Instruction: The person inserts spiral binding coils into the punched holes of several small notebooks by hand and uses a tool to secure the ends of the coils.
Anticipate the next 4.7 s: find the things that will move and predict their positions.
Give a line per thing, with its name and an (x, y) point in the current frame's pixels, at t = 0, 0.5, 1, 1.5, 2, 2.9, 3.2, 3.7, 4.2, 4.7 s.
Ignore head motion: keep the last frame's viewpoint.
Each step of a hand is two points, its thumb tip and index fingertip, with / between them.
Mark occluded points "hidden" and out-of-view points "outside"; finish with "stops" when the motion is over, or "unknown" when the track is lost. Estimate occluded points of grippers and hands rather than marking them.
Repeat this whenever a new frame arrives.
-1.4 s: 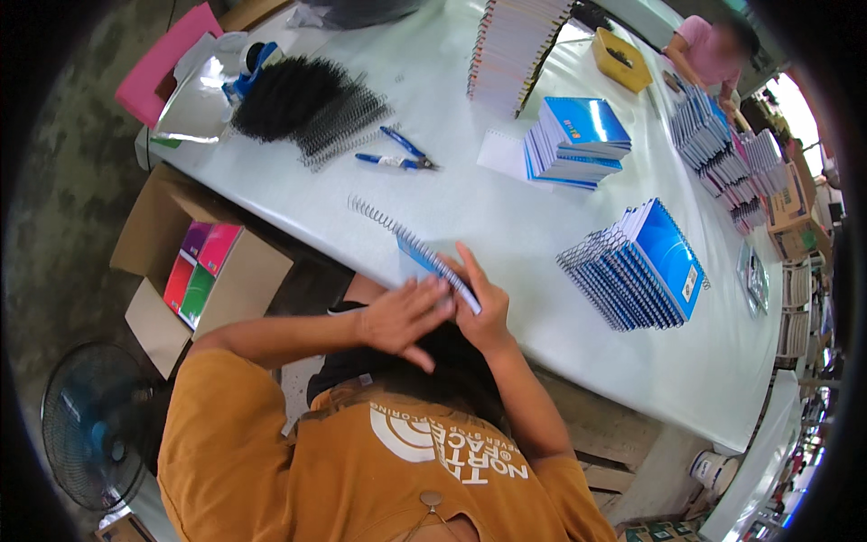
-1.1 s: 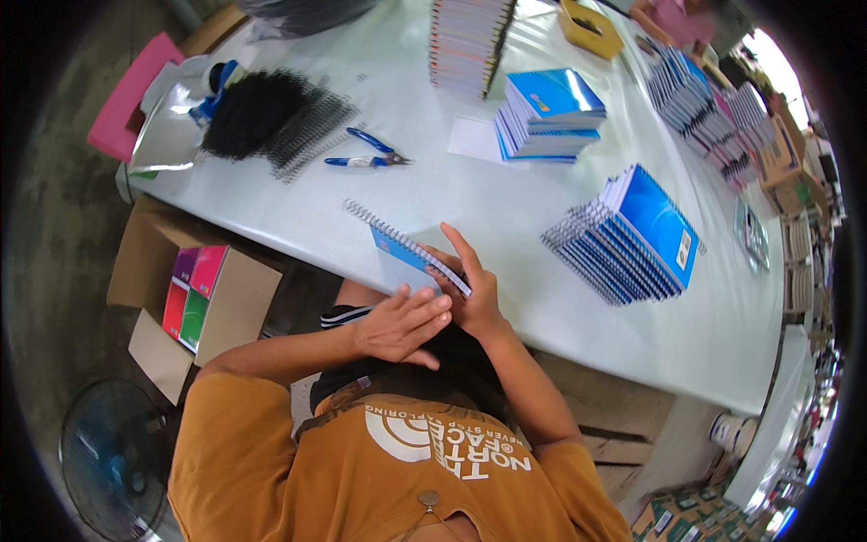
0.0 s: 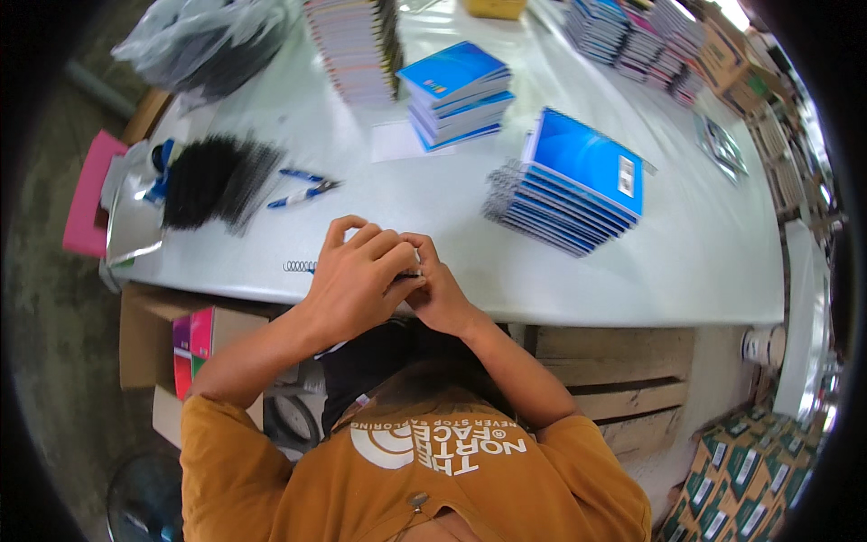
small blue notebook: (406, 275) (595, 158) stops
small blue notebook: (454, 70) (454, 70) (454, 70) (426, 154) (382, 232) (380, 221) (380, 224) (370, 247) (367, 261) (370, 299)
black spiral binding coil: (306, 267) (607, 135) stops
black spiral binding coil: hidden hidden hidden hidden hidden (319, 204) (310, 217) (317, 228) (283, 239) (338, 286)
left hand: (410, 284)/(411, 258) (544, 177)/(540, 148) (548, 141)/(529, 131) (361, 194)/(381, 176) (275, 184)/(264, 178) (315, 205)/(319, 226) (324, 231)/(321, 212) (319, 238)/(318, 207) (368, 302)/(317, 240) (351, 298)/(293, 244)
right hand: (400, 282)/(401, 238) (639, 218)/(638, 180) (653, 223)/(655, 183) (494, 230)/(447, 223) (386, 238)/(374, 224) (392, 226)/(383, 208) (389, 228)/(377, 209) (380, 248)/(369, 230) (383, 263)/(366, 246) (379, 298)/(350, 282)

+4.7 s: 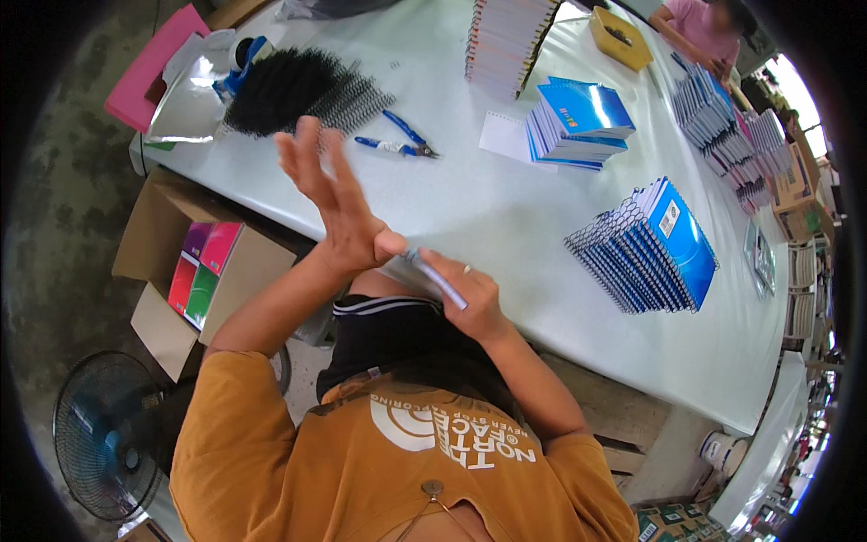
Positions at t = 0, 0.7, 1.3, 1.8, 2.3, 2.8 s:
small blue notebook: (436, 279) (440, 238) (471, 262) (507, 271) (698, 255) (685, 233)
black spiral binding coil: (410, 255) (437, 225) (402, 198) (516, 247) (713, 236) (705, 220)
left hand: (413, 270)/(376, 193) (443, 345)/(459, 282) (476, 274)/(494, 258) (521, 250)/(543, 174) (680, 252)/(695, 230) (565, 159)/(556, 142)
right hand: (444, 281)/(428, 256) (453, 263)/(480, 212) (459, 260)/(493, 204) (527, 272)/(573, 235) (726, 316)/(724, 287) (702, 332)/(717, 323)

